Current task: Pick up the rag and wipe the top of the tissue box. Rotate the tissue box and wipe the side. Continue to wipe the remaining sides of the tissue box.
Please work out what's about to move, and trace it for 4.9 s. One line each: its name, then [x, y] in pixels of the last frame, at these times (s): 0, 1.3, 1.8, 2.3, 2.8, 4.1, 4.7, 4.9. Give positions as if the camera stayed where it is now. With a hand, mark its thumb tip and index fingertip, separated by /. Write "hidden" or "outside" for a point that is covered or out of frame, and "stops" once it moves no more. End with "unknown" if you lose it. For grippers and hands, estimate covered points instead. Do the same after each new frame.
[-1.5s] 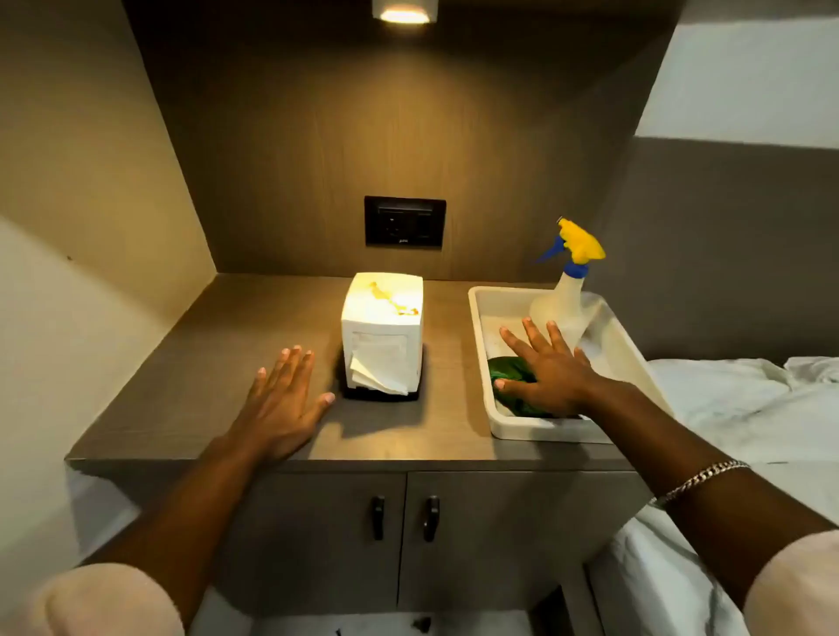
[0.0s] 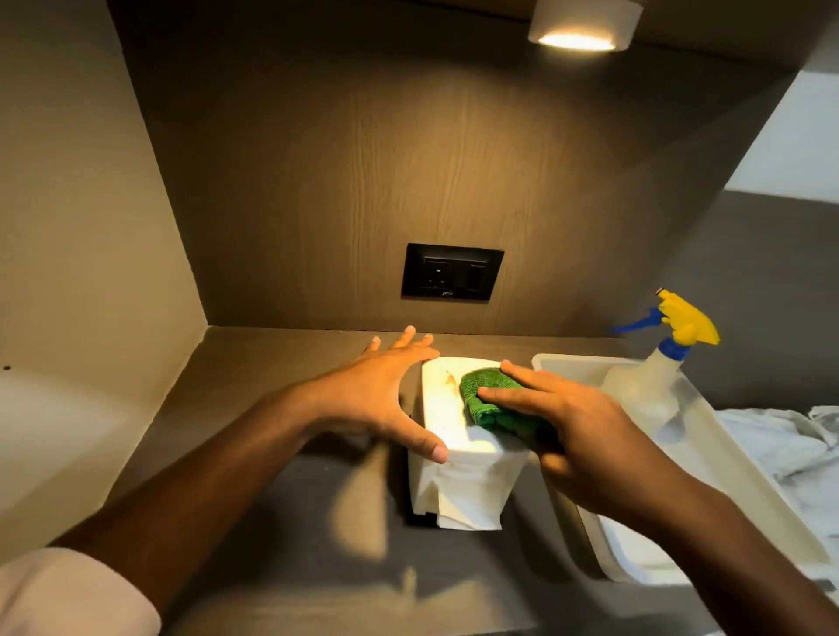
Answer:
white tissue box: [465, 439] [465, 440] [452, 465] [414, 488] [405, 485] [426, 458] [427, 485] [433, 496]
green rag: [499, 404] [548, 405] [636, 569] [532, 533] [504, 503] outside [549, 612] [533, 591]
left hand: [443, 454]/[444, 345] [444, 459]/[442, 347] [455, 495]/[494, 386] [450, 431]/[445, 376] [440, 430]/[445, 376] [513, 428]/[434, 394] [494, 445]/[489, 379] [492, 463]/[522, 409]
right hand: [516, 443]/[471, 381] [550, 433]/[522, 385] [591, 541]/[631, 505] [490, 542]/[506, 484] [474, 503]/[483, 461] [584, 602]/[583, 556] [545, 573]/[555, 533] [517, 552]/[576, 519]

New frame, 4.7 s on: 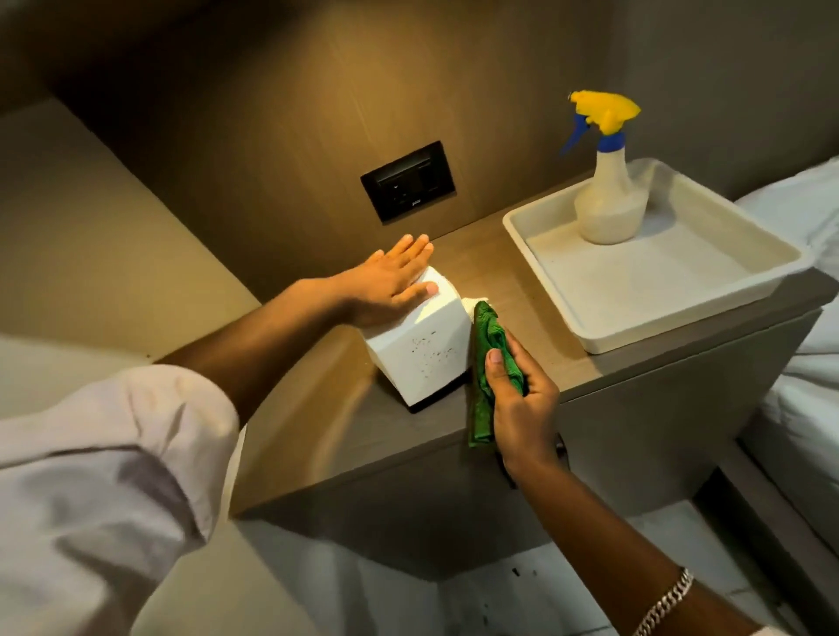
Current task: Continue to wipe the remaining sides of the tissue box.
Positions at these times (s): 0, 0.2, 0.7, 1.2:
green rag: [490, 370] [457, 353] [439, 344] [448, 344]
left hand: [434, 285]/[429, 244] [429, 296]/[450, 252] stops
right hand: [490, 351]/[501, 327] [457, 342]/[484, 302] [436, 352]/[467, 319] [440, 344]/[473, 318]

